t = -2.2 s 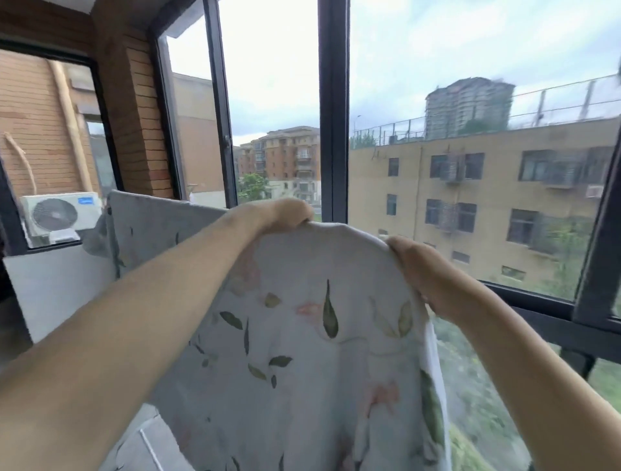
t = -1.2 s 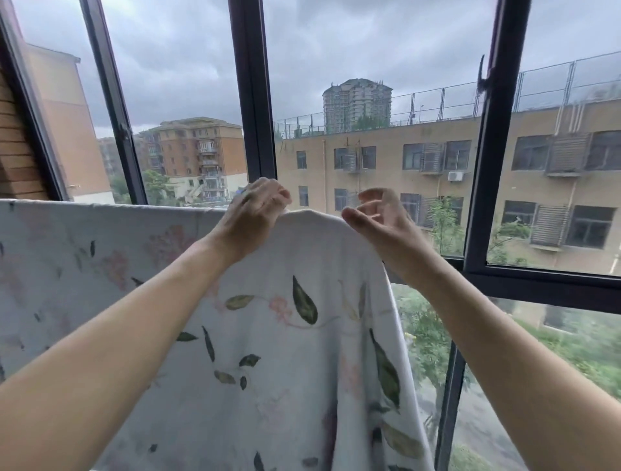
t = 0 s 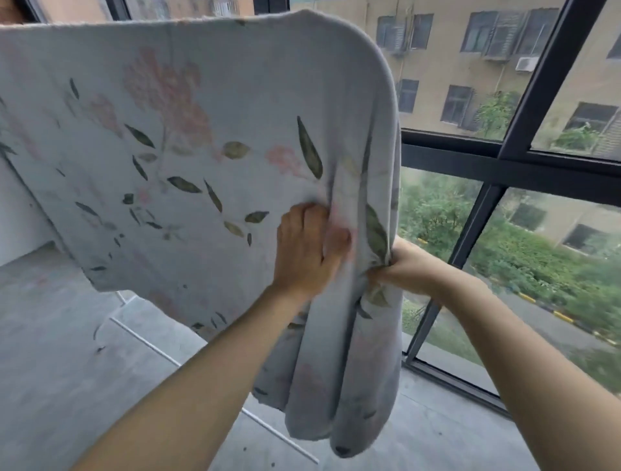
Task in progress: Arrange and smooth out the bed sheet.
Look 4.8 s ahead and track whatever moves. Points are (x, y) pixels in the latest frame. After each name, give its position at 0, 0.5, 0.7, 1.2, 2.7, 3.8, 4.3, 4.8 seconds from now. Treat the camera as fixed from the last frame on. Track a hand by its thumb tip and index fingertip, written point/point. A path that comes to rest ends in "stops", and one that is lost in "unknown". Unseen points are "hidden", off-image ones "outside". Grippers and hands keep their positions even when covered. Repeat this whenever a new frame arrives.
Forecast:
floral bed sheet: (218, 194) (239, 225) (267, 230) (301, 239) (323, 252) (336, 288) (360, 294) (293, 243)
left hand: (341, 228)/(327, 217) (384, 317)/(357, 324) (388, 297)/(380, 314) (452, 277)/(486, 242) (372, 389)/(368, 380) (405, 353)/(398, 352) (471, 340)/(461, 337) (340, 368)/(334, 374)
right hand: (370, 276)/(354, 255) (390, 322)/(392, 327) (488, 296)/(486, 308) (516, 290)/(535, 299) (420, 406)/(416, 406) (450, 392)/(446, 394) (490, 357)/(488, 360) (440, 366)/(445, 371)

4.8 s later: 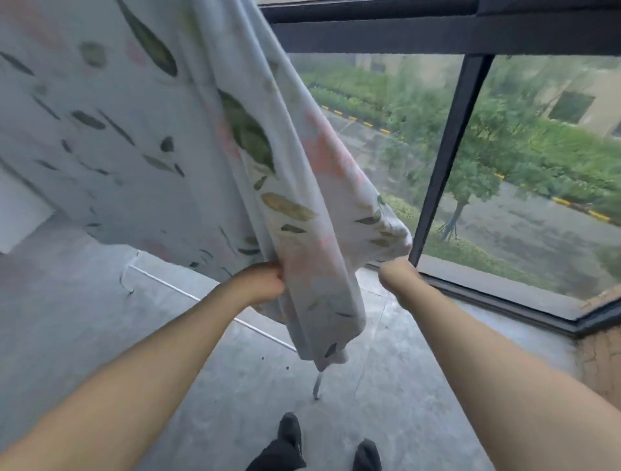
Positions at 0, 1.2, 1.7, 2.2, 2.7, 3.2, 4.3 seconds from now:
floral bed sheet: (204, 160) (181, 186) (178, 196) (128, 188) (38, 163) outside outside
left hand: (285, 280)/(283, 286) (156, 207)/(158, 202) (227, 295)/(210, 260) (170, 308)/(181, 288) (14, 271)/(24, 259) outside outside
right hand: (388, 267)/(388, 270) (336, 259)/(338, 260) (369, 242)/(360, 245) (218, 292)/(226, 296) (54, 270)/(55, 274) outside outside

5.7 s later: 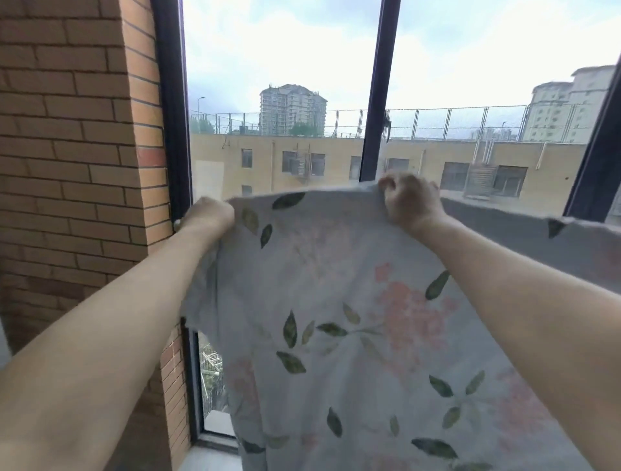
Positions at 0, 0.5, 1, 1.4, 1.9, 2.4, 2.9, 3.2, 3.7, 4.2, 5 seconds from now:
floral bed sheet: (388, 335) (415, 359) (437, 345) (410, 341) (403, 348) (387, 365) (376, 366) (355, 381) (347, 345) (366, 314) (347, 322)
left hand: (223, 208)/(218, 213) (379, 216)/(381, 223) (358, 176)/(362, 184) (321, 187)/(321, 194) (327, 194)/(324, 212) (265, 282)/(270, 288) (251, 268)/(257, 271) (227, 240)/(237, 246) (213, 202)/(223, 214) (229, 144)/(240, 152) (214, 177)/(220, 187)
right hand: (386, 178)/(380, 185) (403, 203)/(409, 223) (477, 204)/(472, 213) (432, 203)/(429, 214) (421, 205)/(420, 222) (353, 202)/(361, 223) (327, 201)/(342, 217) (329, 205)/(336, 224) (335, 197)/(348, 221) (354, 142)/(360, 156) (329, 145)/(340, 164)

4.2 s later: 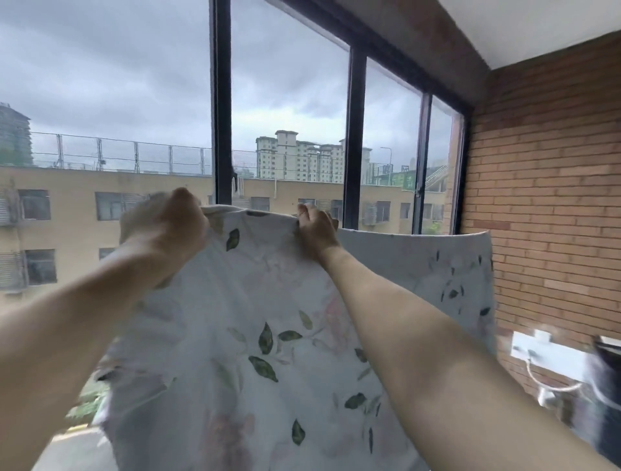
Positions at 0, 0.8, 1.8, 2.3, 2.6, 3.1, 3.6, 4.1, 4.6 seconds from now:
floral bed sheet: (310, 345) (281, 373) (397, 338) (480, 294) (479, 276) (472, 272) (488, 272) (498, 265) (496, 269)
left hand: (188, 215)/(195, 222) (167, 256)/(173, 268) (381, 249)/(376, 244) (459, 236)/(454, 234) (482, 228)/(476, 225) (484, 232)/(478, 230) (486, 229)/(482, 232) (474, 221)/(472, 223) (480, 228)/(469, 239)
right hand: (299, 205)/(295, 214) (285, 209)/(286, 223) (423, 256)/(414, 251) (497, 245)/(490, 240) (502, 245)/(497, 243) (496, 245)/(491, 242) (491, 246)/(489, 252) (486, 230)/(483, 234) (484, 233)/(487, 244)

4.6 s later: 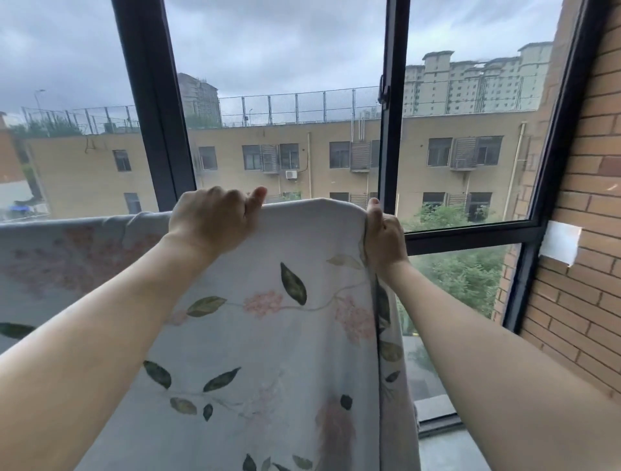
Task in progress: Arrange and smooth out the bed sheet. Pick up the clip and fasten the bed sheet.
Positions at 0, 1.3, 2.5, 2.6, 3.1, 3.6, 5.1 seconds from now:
floral bed sheet: (223, 345) outside stops
left hand: (263, 187)/(233, 222) (569, 289)/(544, 242) unknown
right hand: (374, 200)/(370, 238) outside unknown

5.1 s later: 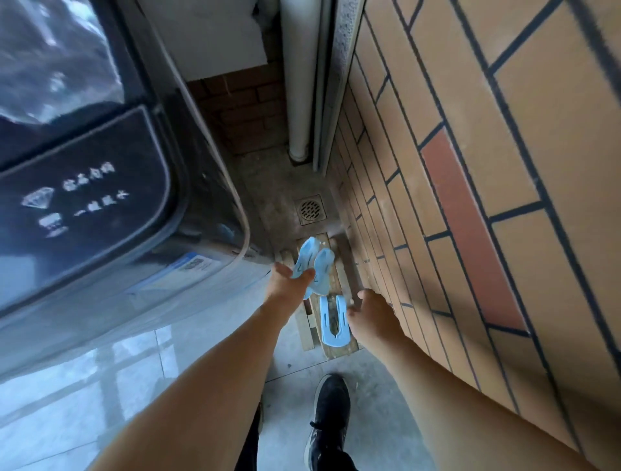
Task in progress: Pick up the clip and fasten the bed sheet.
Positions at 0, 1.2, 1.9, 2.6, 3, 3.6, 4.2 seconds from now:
large blue plastic clip: (313, 266) (280, 326) outside hidden hidden hidden hidden
large blue plastic clip: (335, 321) (328, 328) outside hidden hidden hidden hidden
left hand: (312, 267)/(295, 272) (285, 327)/(280, 330) outside unknown
right hand: (352, 303)/(359, 291) (337, 329)/(337, 332) outside unknown

